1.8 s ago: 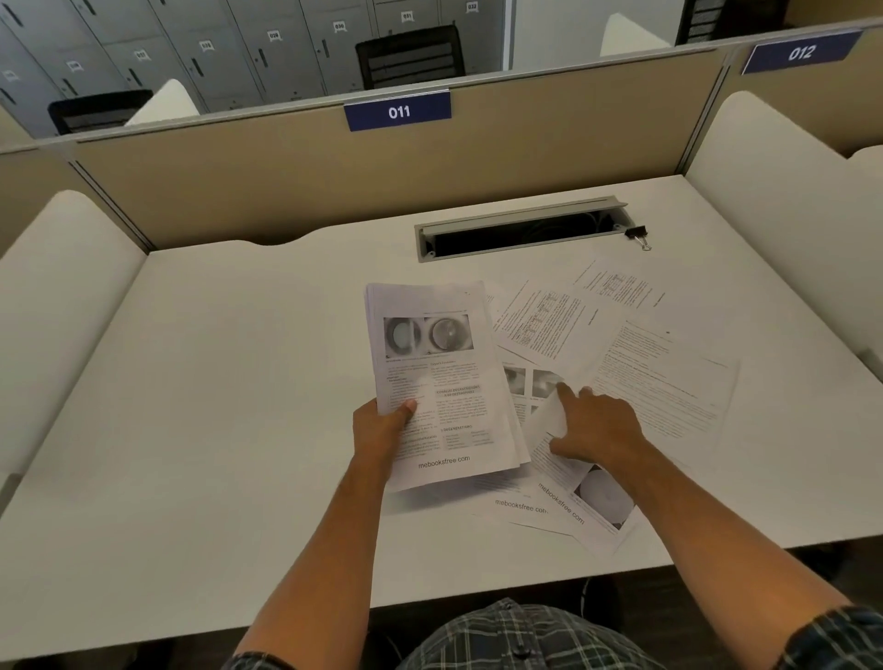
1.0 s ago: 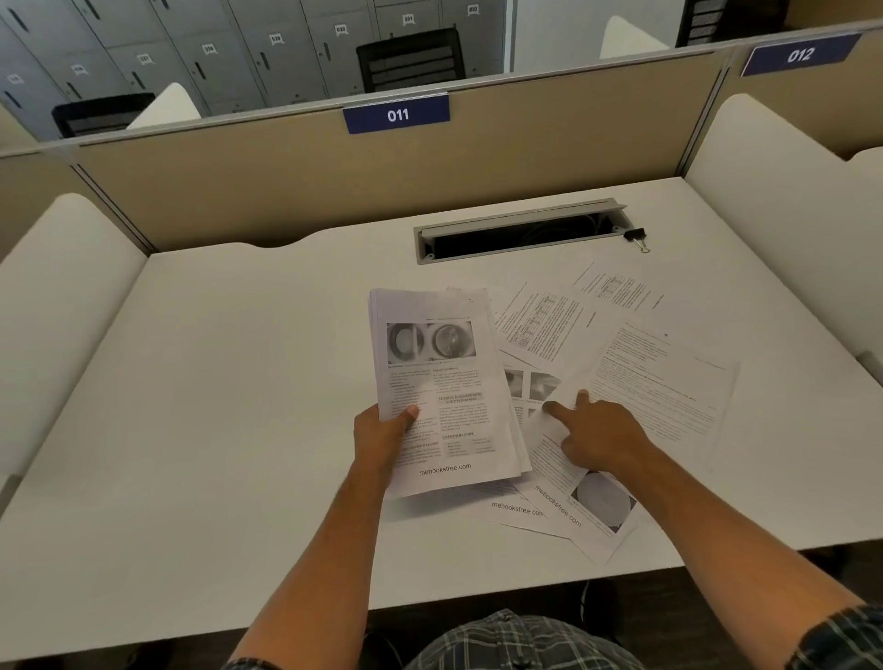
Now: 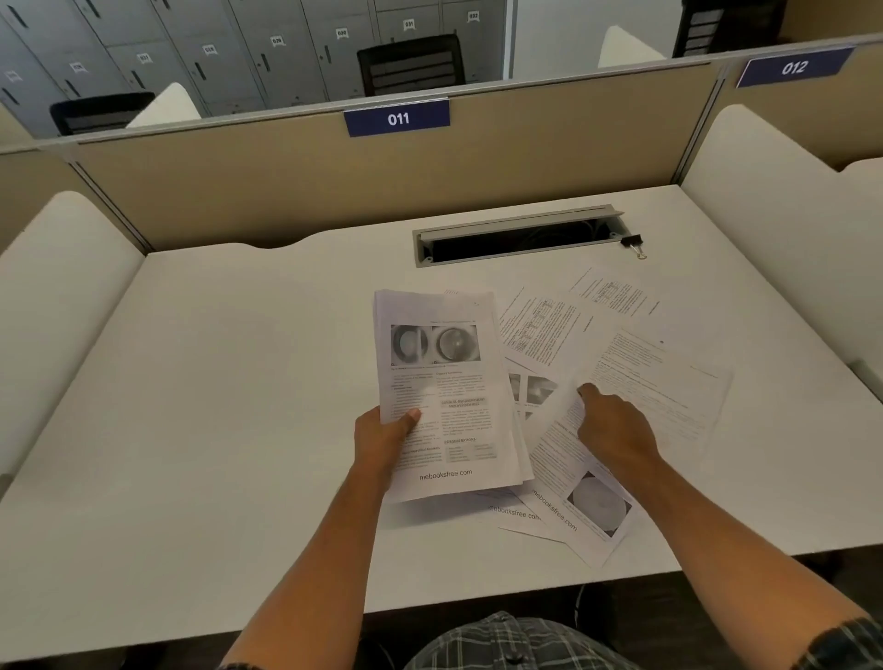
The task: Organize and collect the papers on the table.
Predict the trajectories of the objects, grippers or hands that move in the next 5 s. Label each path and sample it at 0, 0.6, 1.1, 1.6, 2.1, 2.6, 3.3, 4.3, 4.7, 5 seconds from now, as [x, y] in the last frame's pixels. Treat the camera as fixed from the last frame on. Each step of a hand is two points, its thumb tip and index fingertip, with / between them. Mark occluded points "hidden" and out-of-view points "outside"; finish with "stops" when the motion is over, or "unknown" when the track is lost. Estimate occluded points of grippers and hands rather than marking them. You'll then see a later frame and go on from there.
stack of printed papers: [448, 394] [444, 394] [455, 388] [481, 363] [454, 375] [429, 380] [423, 380] [437, 398] [432, 398] [446, 393]
sheet with faint text: [653, 394] [500, 382] [510, 376] [488, 363] [458, 375] [432, 380] [427, 380] [441, 398] [392, 361] [393, 356]
sheet with one round photo: [579, 470] [576, 481] [572, 498] [572, 498] [572, 498] [572, 498] [563, 489] [533, 359] [472, 399] [487, 390]
left hand: [418, 412]/[411, 405] [439, 413]/[438, 402] [442, 405]/[438, 397] [437, 357]/[449, 360] [423, 392]/[421, 380] [390, 382]/[386, 378] [388, 384]/[381, 382] [405, 394]/[397, 386] [424, 402]/[419, 387] [429, 397]/[422, 380]
right hand: [592, 421]/[587, 397] [451, 431]/[435, 393] [536, 368]/[592, 332] [509, 377]/[520, 351] [486, 410]/[494, 384] [485, 474]/[520, 435] [493, 468]/[512, 438] [520, 383]/[506, 344] [448, 502]/[419, 422] [518, 374]/[567, 340]

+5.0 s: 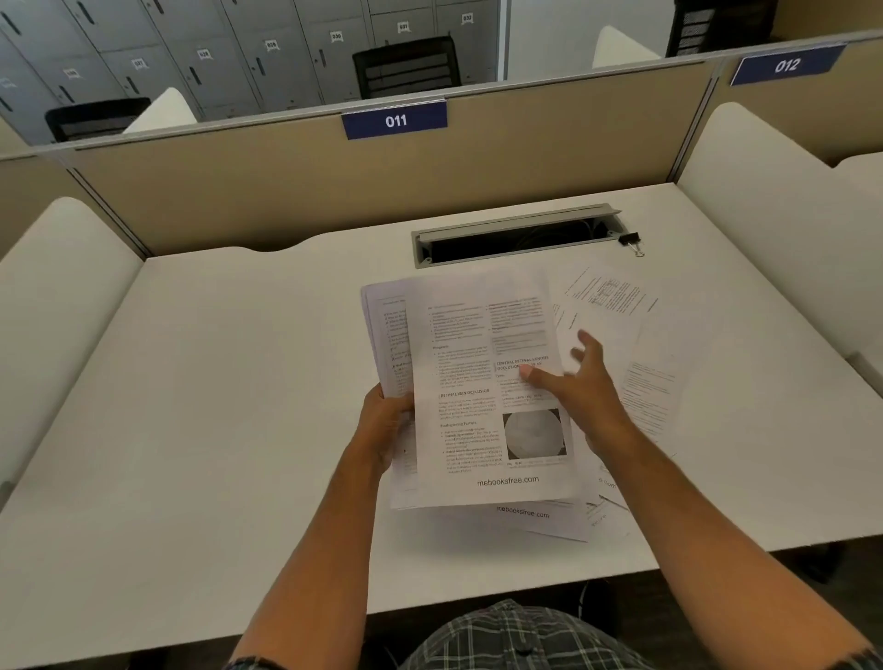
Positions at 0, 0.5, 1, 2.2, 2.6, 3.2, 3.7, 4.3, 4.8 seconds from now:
stack of printed papers: [448, 392] [479, 355] [455, 382] [442, 406] [436, 400] [444, 392] [471, 342] [454, 355] [428, 389]
sheet with one round photo: [493, 387] [496, 351] [467, 377] [443, 403] [422, 406] hidden hidden hidden hidden
sheet with a table: [590, 336] [590, 336] [590, 336] [517, 322] [495, 371] [488, 386] [474, 343] [457, 353] [432, 388]
left hand: [431, 397]/[424, 380] [445, 370]/[434, 330] [425, 383]/[418, 382] [414, 407]/[405, 402] [419, 396]/[413, 386] [419, 378]/[428, 379] [443, 361]/[433, 339] [421, 371]/[415, 382] [399, 386]/[389, 386]
right hand: [520, 372]/[567, 337] [510, 376]/[515, 336] [542, 384]/[541, 346] [575, 350]/[574, 346] [461, 421]/[446, 412] [512, 364]/[551, 326] [503, 371]/[511, 333] [504, 382]/[510, 360] [534, 415]/[590, 399]

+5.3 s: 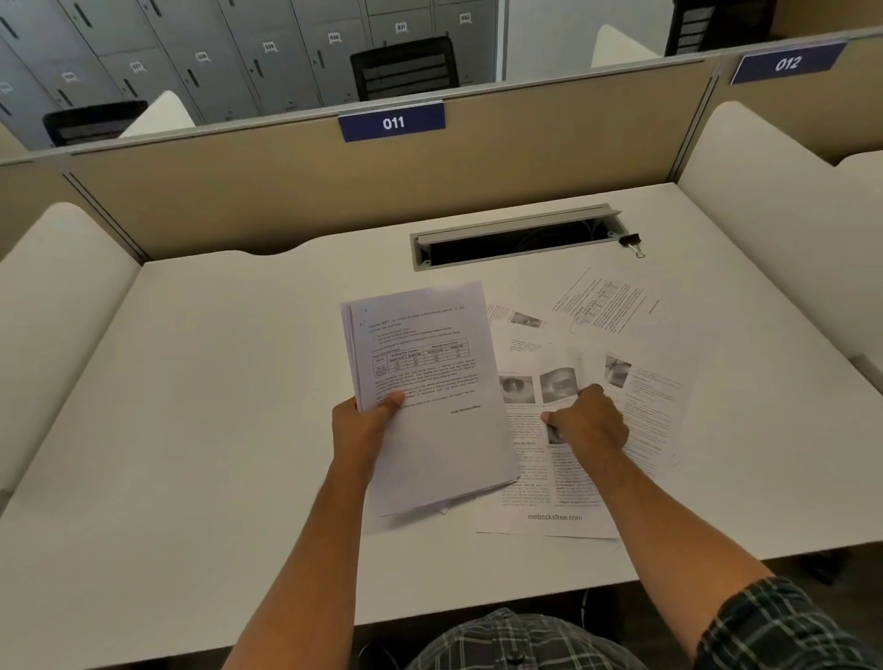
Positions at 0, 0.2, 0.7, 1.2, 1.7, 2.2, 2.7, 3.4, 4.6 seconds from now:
stack of printed papers: [429, 395] [430, 397] [415, 398] [422, 405] [447, 355] [440, 365] [433, 369] [434, 372] [434, 363]
sheet with three eye photos at top: [546, 439] [540, 426] [552, 280] [459, 418] [443, 365] [443, 366] [441, 367] [444, 371] [418, 375]
sheet with dense text: hidden hidden [542, 446] [542, 446] [542, 446] [542, 446] [542, 446] [542, 446] [510, 428]
left hand: [402, 394]/[392, 391] [402, 394]/[392, 392] [391, 393]/[381, 391] [418, 394]/[416, 396] [426, 373]/[415, 353] [421, 392]/[414, 382] [412, 392]/[403, 383] [413, 394]/[403, 385] [414, 383]/[401, 379]
right hand: [542, 417]/[583, 405] [566, 377]/[578, 383] [634, 266]/[639, 274] [516, 333]/[530, 332] [498, 325]/[506, 305] [531, 358]/[550, 359] [553, 413]/[593, 400] [570, 409]/[608, 398] [561, 394]/[587, 390]

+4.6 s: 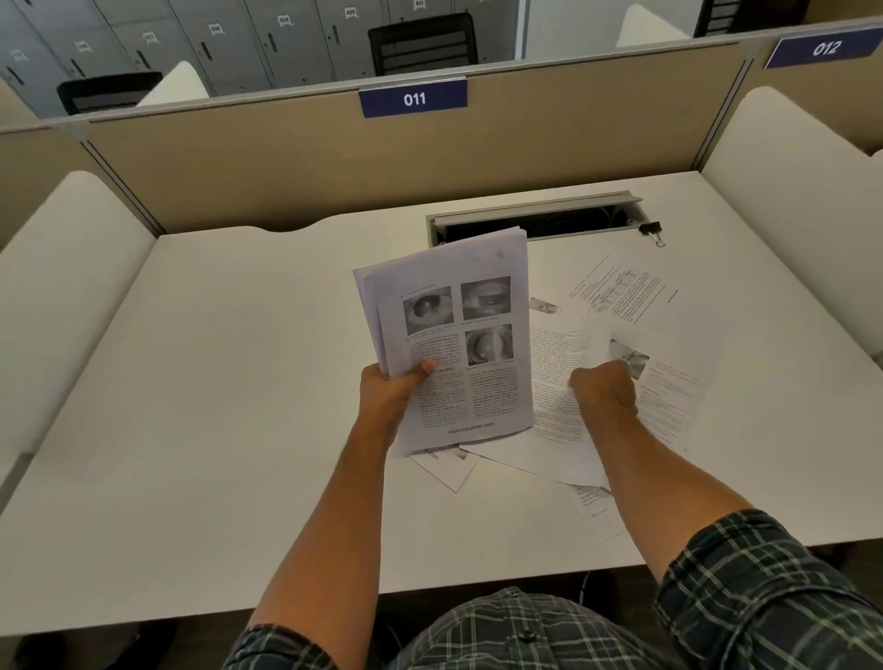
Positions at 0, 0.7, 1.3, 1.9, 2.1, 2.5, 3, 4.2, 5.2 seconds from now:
stack of printed papers: [453, 343] [421, 335] [430, 345] [502, 313] [538, 331] [571, 305] [626, 305] [587, 311] [522, 351]
sheet with three eye photos at top: [457, 343] [425, 336] hidden hidden hidden hidden hidden hidden hidden
sheet with dense text: [559, 394] [620, 220] [553, 301] [555, 284] [575, 312] [683, 266] [748, 270] [679, 272] hidden
sheet with paired eye photos at bottom: hidden [465, 435] [465, 435] [465, 435] [465, 435] [465, 435] [465, 435] [337, 260] [498, 326]
left hand: [431, 362]/[418, 358] [403, 345]/[389, 340] [437, 349]/[426, 345] [484, 337]/[473, 328] [485, 352]/[481, 340] [449, 385]/[413, 372] [451, 434]/[383, 400] [294, 301]/[266, 304] [453, 387]/[432, 368]
right hand: [576, 381]/[602, 378] [649, 257]/[650, 257] [572, 306]/[571, 303] [574, 290]/[614, 270] [562, 349]/[577, 297] [594, 316]/[605, 322] [638, 318]/[660, 311] [609, 310]/[626, 313] [598, 298]/[566, 294]

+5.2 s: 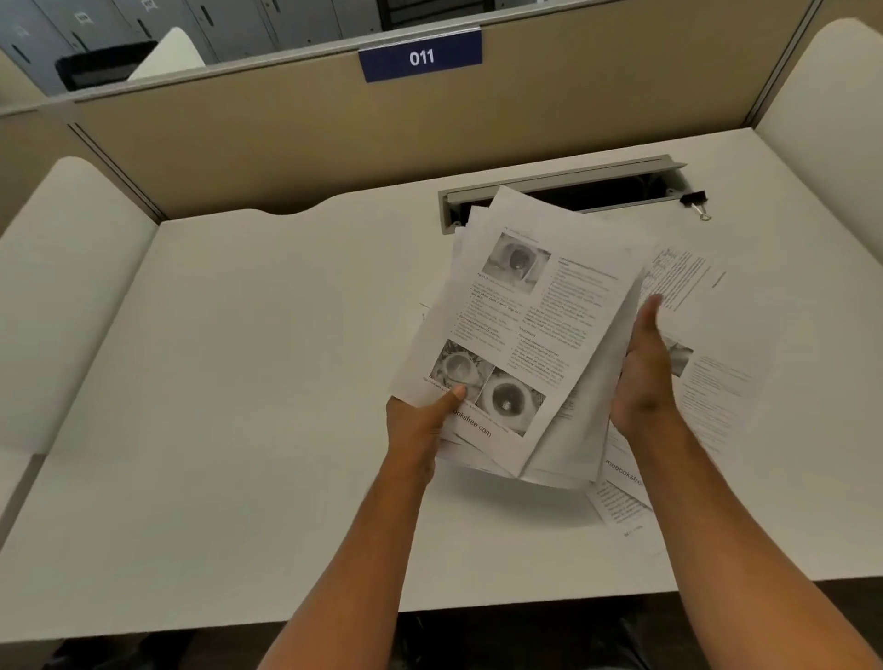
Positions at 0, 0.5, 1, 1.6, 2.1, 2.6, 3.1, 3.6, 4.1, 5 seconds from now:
stack of printed papers: [545, 352] [541, 282] [513, 351] [508, 343] [451, 367] [453, 372] [455, 375] [452, 376] [477, 373] [468, 378]
sheet with paired eye photos at bottom: [517, 329] [527, 281] [513, 354] [512, 344] [458, 367] [461, 375] [459, 378] [452, 382] hidden hidden
sheet with eye and face photos: [489, 325] [489, 325] [489, 325] [489, 325] [489, 325] [489, 325] [559, 321] [502, 330] [491, 372] [473, 408]
left hand: [467, 392]/[444, 370] [421, 337]/[436, 323] [478, 389]/[468, 349] [473, 372]/[467, 355] [430, 386]/[418, 372] [433, 396]/[422, 376] [434, 398]/[422, 375] [437, 393]/[428, 368] [440, 376]/[446, 356] [439, 393]/[437, 369]
right hand: [637, 293]/[597, 286] [577, 301]/[597, 259] [553, 367]/[555, 306] [543, 340]/[541, 327] [552, 420]/[600, 369] [551, 388]/[567, 350] [584, 350]/[581, 343] [504, 367]/[498, 346] [539, 351]/[590, 306] [511, 404]/[507, 362]

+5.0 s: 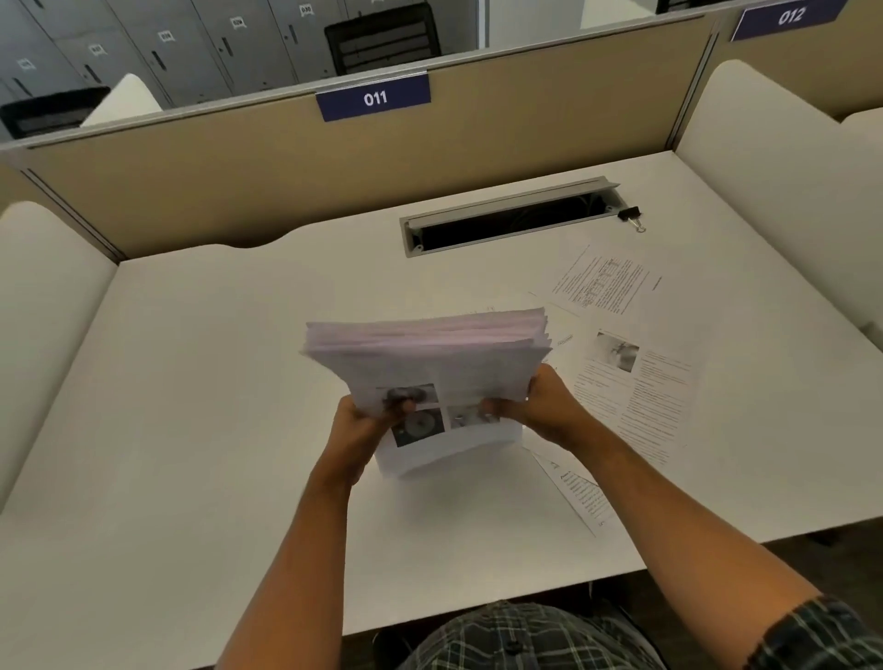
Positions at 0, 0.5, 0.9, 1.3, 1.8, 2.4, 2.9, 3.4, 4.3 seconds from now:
stack of printed papers: [439, 387] [401, 398] [409, 395] [420, 397] [428, 392] [455, 389] [454, 387] stops
sheet with eye and face photos: [439, 394] [403, 398] [412, 395] [423, 397] [431, 392] [456, 390] [455, 388] [446, 382] hidden
sheet with one small photo: [635, 398] [635, 398] [635, 398] [635, 398] [635, 398] [635, 398] [617, 393] [587, 260] [475, 363]
left hand: [413, 403]/[410, 381] [378, 416]/[368, 410] [389, 413]/[378, 407] [401, 412]/[388, 404] [407, 408]/[397, 399] [429, 404]/[419, 394] [428, 403]/[418, 391] [420, 399]/[409, 390] [424, 389]/[423, 381]
right hand: [481, 408]/[473, 368] [526, 423]/[550, 386] [537, 426]/[570, 388] [548, 422]/[545, 375] [541, 412]/[555, 395] [594, 358]/[622, 309] [605, 350]/[624, 315] [610, 190]/[624, 173] [495, 310]/[544, 272]

